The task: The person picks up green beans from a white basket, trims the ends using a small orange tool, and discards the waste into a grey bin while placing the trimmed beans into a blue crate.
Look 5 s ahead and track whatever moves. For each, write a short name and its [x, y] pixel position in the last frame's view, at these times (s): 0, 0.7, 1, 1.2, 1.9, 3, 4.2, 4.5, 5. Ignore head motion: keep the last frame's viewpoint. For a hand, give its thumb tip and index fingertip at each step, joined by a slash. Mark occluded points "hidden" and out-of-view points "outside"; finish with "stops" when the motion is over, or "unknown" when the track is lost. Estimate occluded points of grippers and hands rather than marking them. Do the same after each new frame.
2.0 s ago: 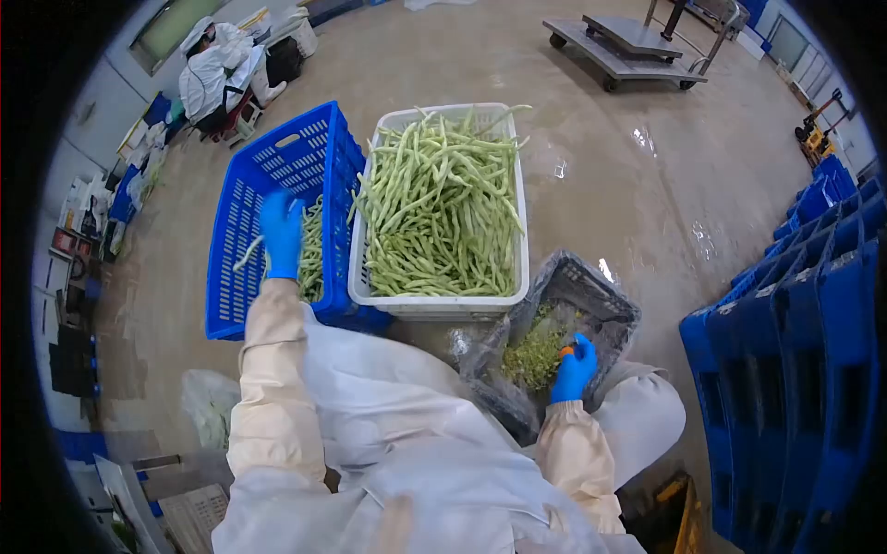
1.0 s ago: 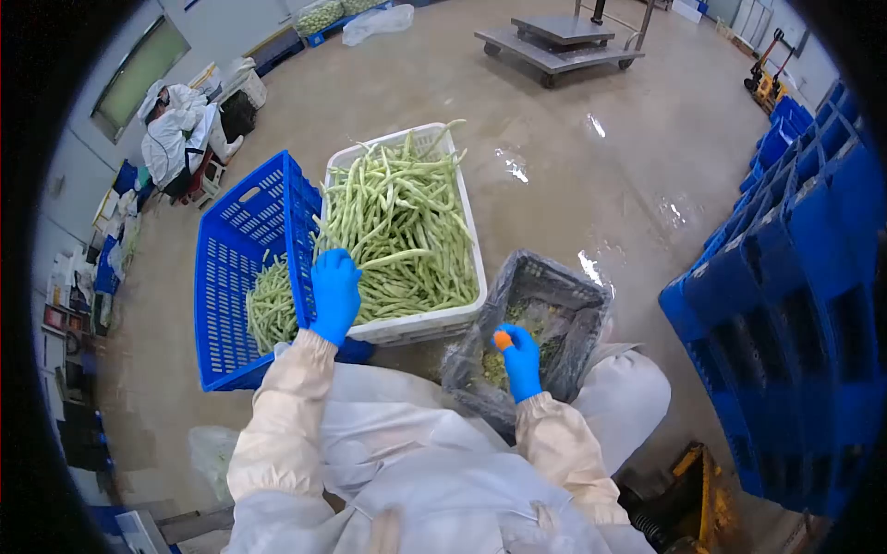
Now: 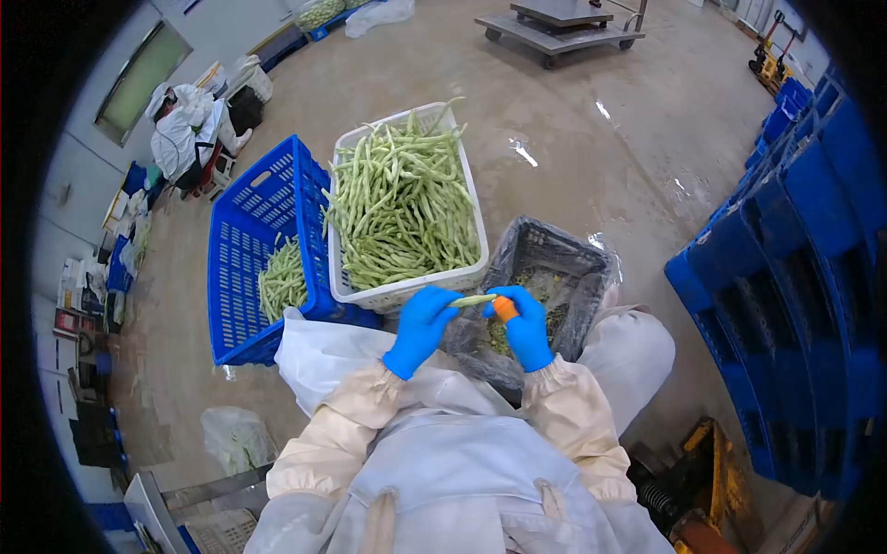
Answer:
small orange cutter: [504, 309] [480, 319] [474, 327] [468, 332] [524, 296] [471, 326] [501, 301] stops
green bean: [468, 301] [428, 259] [440, 265] [476, 262] hidden hidden hidden hidden hidden
green bean: hidden hidden hidden hidden hidden [448, 251] [454, 301] [292, 242] hidden
left hand: [451, 309]/[456, 296] [409, 243]/[422, 228] [427, 249]/[438, 236] [467, 278]/[468, 264] [371, 220]/[367, 215] [453, 263]/[457, 263] [439, 317]/[447, 312] [298, 258]/[305, 253] [363, 252]/[364, 254]
right hand: [498, 300]/[492, 296] [471, 313]/[458, 310] [466, 325]/[462, 323] [466, 328]/[462, 324] [521, 294]/[525, 280] [473, 320]/[474, 307] [489, 295]/[485, 293] [500, 307]/[500, 305] [501, 301]/[504, 284]

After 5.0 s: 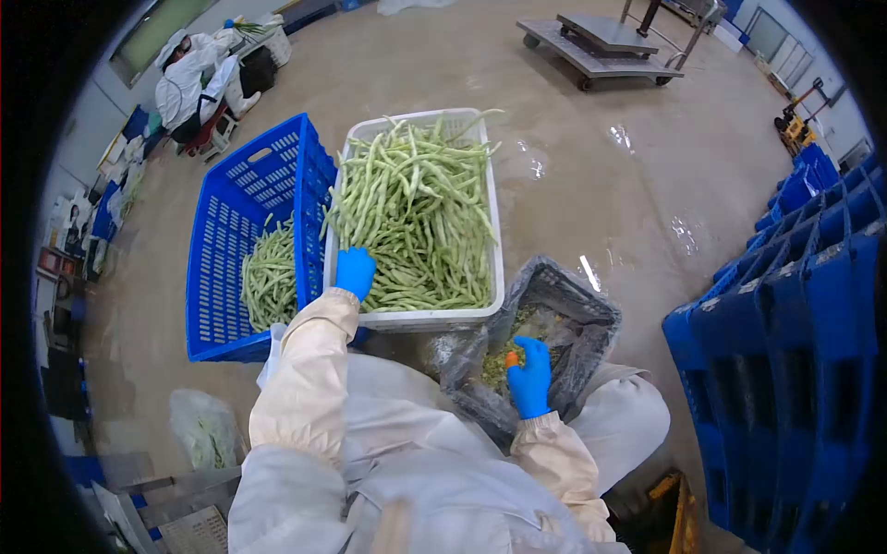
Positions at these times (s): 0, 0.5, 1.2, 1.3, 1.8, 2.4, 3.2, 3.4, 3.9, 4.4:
small orange cutter: [513, 359] [513, 361] [561, 348] [558, 348] [489, 384] [515, 378] [545, 373] [539, 377] [539, 365] [533, 363]
green bean: hidden hidden hidden hidden [447, 331] [449, 316] [498, 330] [491, 344] [490, 351] hidden
left hand: [364, 267]/[364, 268] [367, 243]/[361, 243] [353, 275]/[353, 277] [351, 272]/[351, 272] [397, 300]/[396, 303] [450, 320]/[456, 318] [482, 340]/[482, 324] [477, 348]/[475, 333] [472, 358]/[475, 347] [265, 238]/[262, 229]
right hand: [513, 357]/[519, 340] [514, 361]/[518, 347] [564, 344]/[571, 334] [560, 345]/[567, 334] [485, 373]/[497, 336] [511, 370]/[508, 355] [551, 361]/[563, 343] [539, 369]/[546, 344] [531, 360]/[526, 352] [533, 362]/[537, 351]

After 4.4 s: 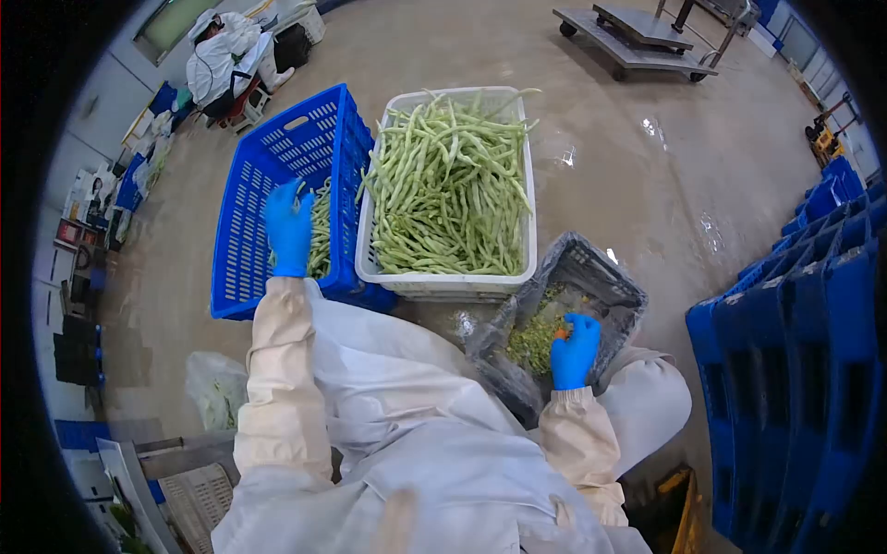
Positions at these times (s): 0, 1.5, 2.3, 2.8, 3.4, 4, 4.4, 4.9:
small orange cutter: [561, 332] [531, 343] [539, 340] [510, 349] [560, 326] [539, 325] [542, 345] [545, 348]
green bean: hidden [480, 318] [510, 262] [542, 284] hidden hidden hidden hidden
green bean: hidden hidden hidden hidden hidden [425, 239] [473, 317] [513, 305]
left hand: [306, 188]/[302, 180] [452, 322]/[456, 312] [515, 275]/[526, 264] [526, 304]/[530, 294] [385, 228]/[386, 223] [384, 241]/[386, 235] [421, 297]/[429, 288] [455, 272]/[475, 288]
right hand: [561, 332]/[566, 320] [529, 336]/[526, 325] [535, 333]/[532, 320] [510, 345]/[511, 336] [565, 319]/[571, 309] [540, 319]/[551, 301] [536, 340]/[533, 320] [543, 339]/[547, 329]

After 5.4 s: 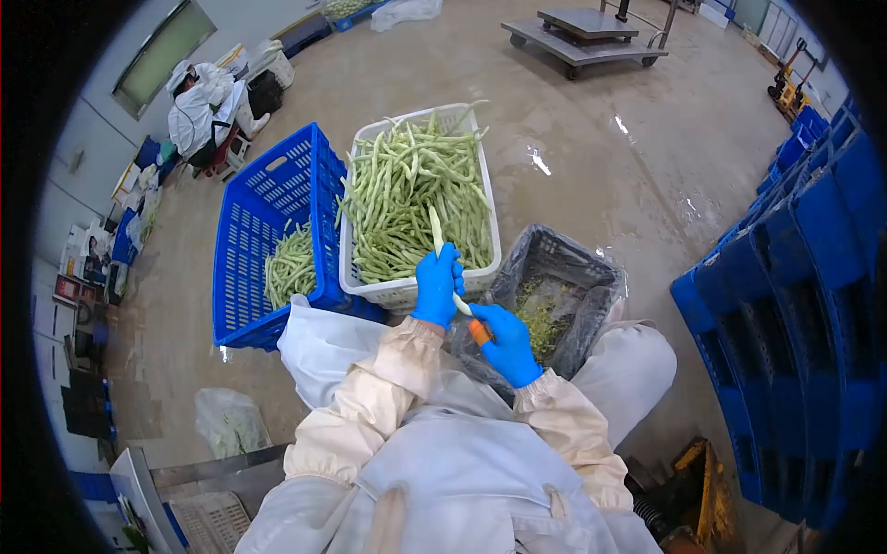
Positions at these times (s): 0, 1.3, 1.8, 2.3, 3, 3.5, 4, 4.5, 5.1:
small orange cutter: [478, 332] [515, 311] [507, 319] [527, 310] [510, 310] [520, 303] [513, 313] [536, 308] [507, 318]
green bean: [442, 256] [457, 300] [396, 266] hidden hidden hidden hidden hidden hidden
green bean: hidden hidden hidden hidden [404, 250] [463, 306] [456, 301] [454, 253] [470, 260]
left hand: [449, 244]/[458, 255] [443, 308]/[450, 312] [384, 263]/[396, 262] [385, 254]/[386, 253] [382, 254]/[379, 253] [428, 317]/[429, 305] [421, 312]/[419, 299] [474, 283]/[479, 278] [489, 274]/[491, 269]
right hand: [476, 327]/[475, 310] [515, 307]/[511, 291] [498, 315]/[493, 314] [529, 311]/[531, 297] [506, 306]/[506, 302] [523, 290]/[523, 273] [507, 307]/[505, 301] [531, 306]/[531, 307] [505, 310]/[506, 305]

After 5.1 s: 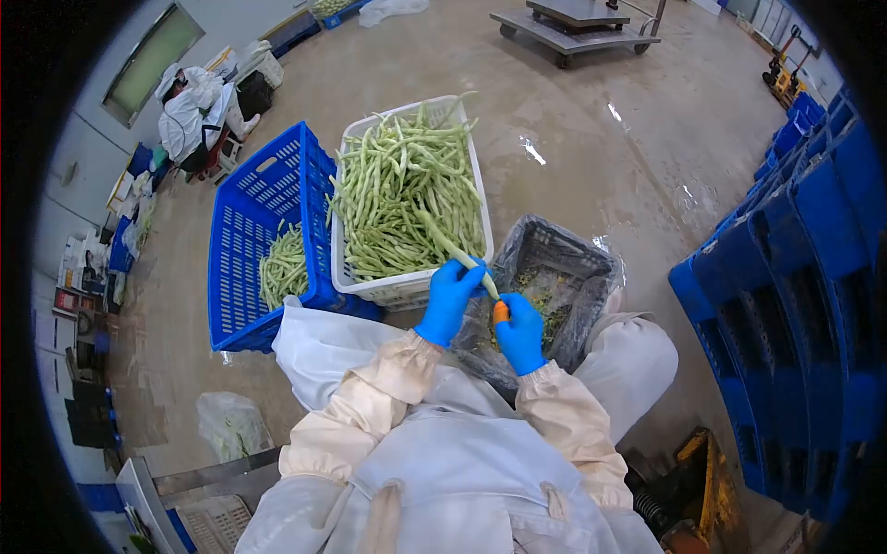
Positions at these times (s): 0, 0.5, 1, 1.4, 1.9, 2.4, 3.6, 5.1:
small orange cutter: [500, 313] [557, 296] [513, 303] [500, 304] [500, 306] [521, 291] [539, 300] [527, 302]
green bean: [460, 255] [307, 226] hidden hidden hidden hidden hidden hidden
green bean: hidden hidden hidden hidden hidden [466, 300] [447, 278] [253, 257]
left hand: [479, 269]/[482, 264] [314, 258]/[309, 246] [416, 268]/[418, 265] [416, 270]/[416, 271] [410, 257]/[405, 255] [426, 311]/[426, 300] [439, 263]/[452, 253] [335, 215]/[330, 205]
right hand: [498, 305]/[499, 300] [555, 296]/[556, 295] [514, 299]/[521, 287] [499, 300]/[502, 289] [500, 301]/[502, 293] [515, 284]/[509, 278] [535, 296]/[529, 294] [529, 299]/[533, 290]

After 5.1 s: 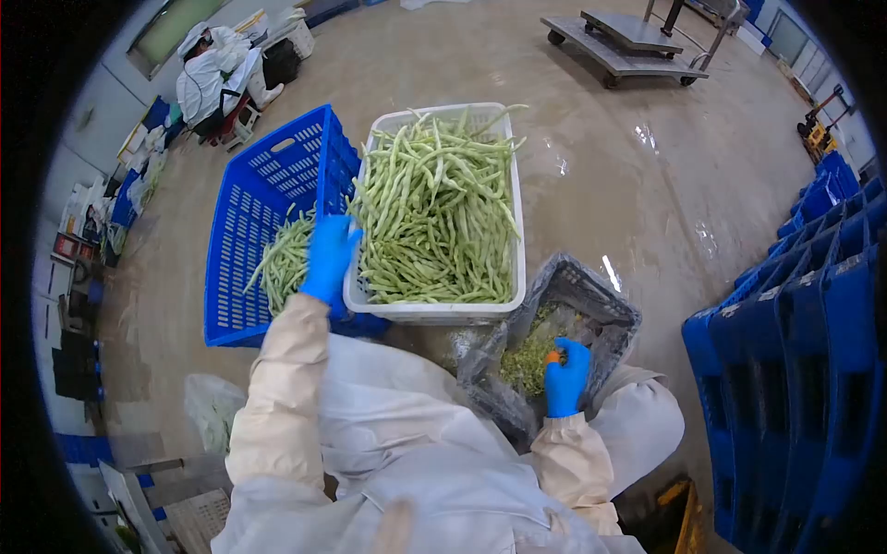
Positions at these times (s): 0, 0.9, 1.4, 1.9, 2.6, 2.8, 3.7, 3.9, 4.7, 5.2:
small orange cutter: [553, 357] [526, 362] [531, 374] [564, 377] [536, 397] [533, 396] [527, 372] [517, 384] [552, 364] [527, 362]
green bean: hidden [499, 284] [544, 357] [528, 363] [502, 387] [499, 385] [455, 311] [470, 325] [365, 253] hidden
left hand: [357, 232]/[352, 218] [495, 322]/[504, 318] [514, 381]/[519, 356] [498, 374]/[515, 352] [480, 389]/[492, 385] [480, 388]/[491, 387] [417, 269]/[430, 263] [434, 276]/[449, 273] [361, 273]/[368, 264] [462, 252]/[451, 255]
right hand: [556, 355]/[561, 345] [516, 359]/[512, 343] [530, 368]/[528, 358] [561, 370]/[550, 354] [530, 392]/[516, 387] [527, 392]/[513, 387] [531, 367]/[526, 356] [511, 379]/[495, 370] [549, 360]/[548, 354] [529, 356]/[539, 343]

